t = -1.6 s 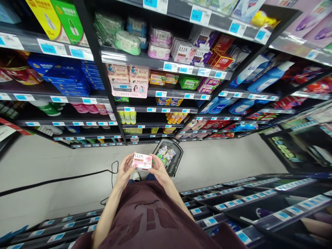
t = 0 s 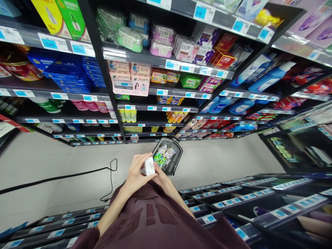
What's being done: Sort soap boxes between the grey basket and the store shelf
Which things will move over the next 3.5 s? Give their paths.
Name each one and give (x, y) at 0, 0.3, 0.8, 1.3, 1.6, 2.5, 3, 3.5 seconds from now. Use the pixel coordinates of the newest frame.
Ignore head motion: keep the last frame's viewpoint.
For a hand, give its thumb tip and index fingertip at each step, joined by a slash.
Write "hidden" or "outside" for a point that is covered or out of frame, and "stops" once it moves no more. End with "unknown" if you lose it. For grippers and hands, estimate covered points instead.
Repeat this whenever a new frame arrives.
pink and white LUX soap box: (149, 166) (156, 161) (150, 161) (150, 165) (150, 164) (147, 162) (147, 158) (149, 159)
left hand: (155, 174)/(151, 155) (154, 173)/(149, 155) (145, 169)/(150, 159) (141, 174)/(144, 175) (140, 173)/(143, 174) (140, 161)/(141, 159) (143, 161)/(140, 152) (146, 158)/(143, 153)
right hand: (153, 162)/(144, 161) (166, 155)/(149, 156) (148, 169)/(153, 150) (144, 178)/(156, 154) (143, 178)/(155, 153) (154, 157)/(153, 156) (154, 161)/(156, 151) (157, 160)/(159, 152)

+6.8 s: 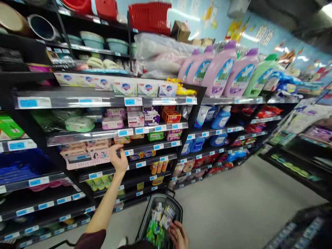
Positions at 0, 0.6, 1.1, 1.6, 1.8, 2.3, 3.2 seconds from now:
left hand: (120, 148)/(121, 144) outside outside outside outside outside outside/(125, 247)
right hand: (175, 223)/(175, 223) outside outside (170, 240)/(172, 240) (163, 238)/(168, 242) unknown

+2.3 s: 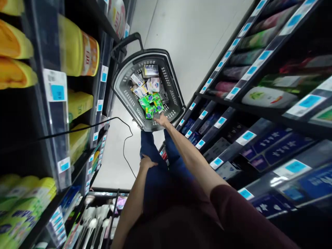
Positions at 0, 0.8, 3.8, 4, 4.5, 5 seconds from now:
green laundry soap pack: (149, 111) (148, 108) outside outside outside outside
left hand: (158, 164)/(144, 154) (149, 157)/(139, 149) outside outside outside outside

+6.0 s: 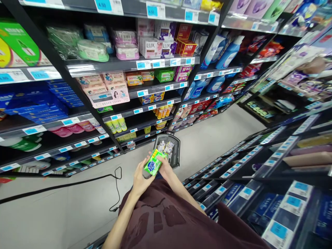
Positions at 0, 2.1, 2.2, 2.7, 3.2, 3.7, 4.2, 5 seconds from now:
green laundry soap pack: (155, 163) (159, 157) (158, 159) (149, 159) (145, 162) (145, 164) (148, 165) (144, 164)
right hand: (156, 157)/(155, 150) (163, 151)/(158, 149) (163, 151)/(158, 149) (160, 153)/(155, 151) (153, 159)/(152, 153) (153, 158)/(151, 157) (156, 156)/(148, 158) (148, 170)/(147, 159)

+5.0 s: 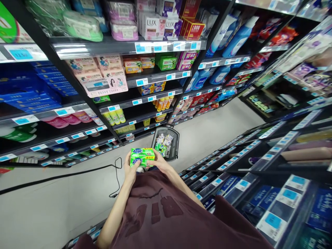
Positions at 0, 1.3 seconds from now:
left hand: (139, 159)/(132, 151) (146, 165)/(139, 150)

